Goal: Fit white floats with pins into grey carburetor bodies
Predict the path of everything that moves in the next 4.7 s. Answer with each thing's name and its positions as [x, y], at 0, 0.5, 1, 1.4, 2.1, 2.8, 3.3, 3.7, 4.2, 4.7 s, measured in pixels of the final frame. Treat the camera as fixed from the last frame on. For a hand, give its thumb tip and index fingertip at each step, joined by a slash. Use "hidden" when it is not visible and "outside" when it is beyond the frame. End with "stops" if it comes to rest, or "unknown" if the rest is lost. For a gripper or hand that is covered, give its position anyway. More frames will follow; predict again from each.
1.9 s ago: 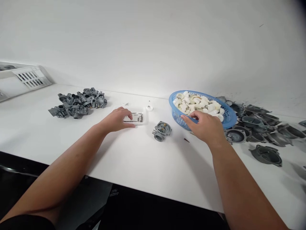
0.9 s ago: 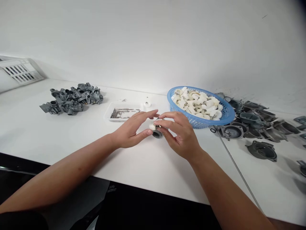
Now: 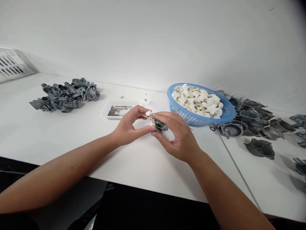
grey carburetor body: [160, 127] [160, 127] [160, 127] [158, 129] [158, 129] [158, 130] [159, 131] [163, 132] [164, 131] [161, 131]
white plastic float: [151, 118] [151, 121] [163, 119] [162, 121] [162, 123] [159, 123] stops
left hand: [155, 128]/[150, 117] [156, 131]/[151, 120] [157, 137]/[157, 111] [158, 139]/[158, 116] [157, 134]/[160, 118] [157, 134]/[157, 119] [162, 134]/[159, 121] [163, 132]/[161, 121] [163, 130]/[160, 119] [163, 129]/[160, 119]
right hand: [155, 132]/[151, 117] [154, 129]/[152, 126] [170, 122]/[164, 119] [169, 125]/[164, 122] [163, 131]/[163, 118] [162, 132]/[166, 114] [162, 132]/[165, 120] [162, 132]/[166, 120] [162, 129]/[163, 122] [161, 130]/[162, 126]

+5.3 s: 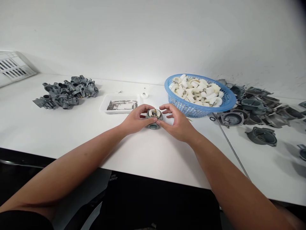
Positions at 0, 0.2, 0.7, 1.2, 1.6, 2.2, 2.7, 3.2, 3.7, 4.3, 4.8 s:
right hand: [156, 121]/[158, 110] [156, 121]/[157, 109] [156, 121]/[155, 110] [155, 121]/[156, 109] [156, 117]/[155, 103] [133, 102]/[133, 103] [135, 105]/[134, 105] [133, 109]/[134, 110] [134, 94]/[139, 101] [163, 115]/[164, 116] [165, 117]/[163, 119]

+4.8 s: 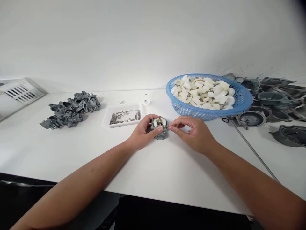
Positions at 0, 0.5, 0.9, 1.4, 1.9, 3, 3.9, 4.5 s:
grey carburetor body: [160, 129] [160, 130] [160, 130] [160, 131] [159, 132] [158, 132] [159, 132] [159, 136]
white plastic float: [160, 122] [160, 123] [160, 124] [160, 124] [159, 125] [158, 125] [160, 125] [158, 131]
left hand: [163, 127]/[159, 119] [164, 129]/[161, 119] [164, 129]/[161, 120] [165, 130]/[160, 121] [164, 130]/[160, 121] [163, 132]/[160, 122] [163, 133]/[162, 121] [161, 140]/[162, 126]
right hand: [170, 126]/[169, 129] [169, 128]/[168, 130] [170, 130]/[170, 133] [170, 130]/[169, 132] [169, 130]/[167, 133] [167, 131]/[166, 134] [160, 143]/[163, 118] [159, 151]/[165, 114]

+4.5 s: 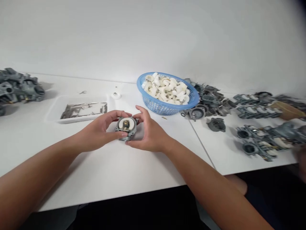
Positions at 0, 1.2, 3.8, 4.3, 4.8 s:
grey carburetor body: [126, 129] [129, 131] [242, 151] [238, 147] [242, 149]
white plastic float: [126, 124] [130, 125] [247, 149] [246, 145] [250, 146]
right hand: [126, 144]/[135, 106] [131, 145]/[132, 109] [233, 153]/[251, 144] [238, 153]/[252, 143] [230, 166]/[260, 152]

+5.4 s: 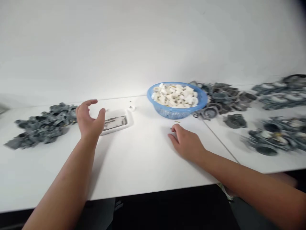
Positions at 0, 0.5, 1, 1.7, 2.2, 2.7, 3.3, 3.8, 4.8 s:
grey carburetor body: hidden hidden [70, 115] [68, 116] [76, 108] [89, 106] [114, 108] [130, 111] [155, 132]
left hand: [103, 110]/[95, 102] [71, 118]/[50, 120] [73, 120]/[60, 114] [70, 115]/[67, 115] [74, 107]/[70, 106] [86, 104]/[84, 103] [106, 101]/[115, 106] [122, 108]/[127, 113] [154, 144]/[152, 128]
right hand: [172, 135]/[173, 133] [120, 140]/[121, 132] [115, 130]/[116, 117] [128, 124]/[122, 126] [128, 127]/[121, 128] [123, 128]/[117, 129] [116, 120]/[126, 99] [123, 118]/[129, 108] [157, 139]/[154, 129]

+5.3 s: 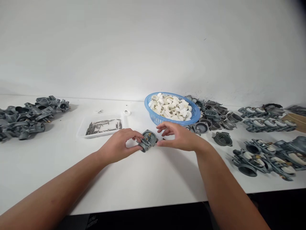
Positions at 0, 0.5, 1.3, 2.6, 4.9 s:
white plastic float: hidden hidden [163, 110] [134, 130] hidden
left hand: [142, 147]/[143, 139] [143, 149]/[148, 134] [139, 144]/[142, 128] [134, 133]/[140, 122] [143, 147]/[145, 130]
right hand: [157, 144]/[157, 130] [167, 111]/[167, 116] [154, 123]/[153, 112] [142, 135]/[138, 132] unknown

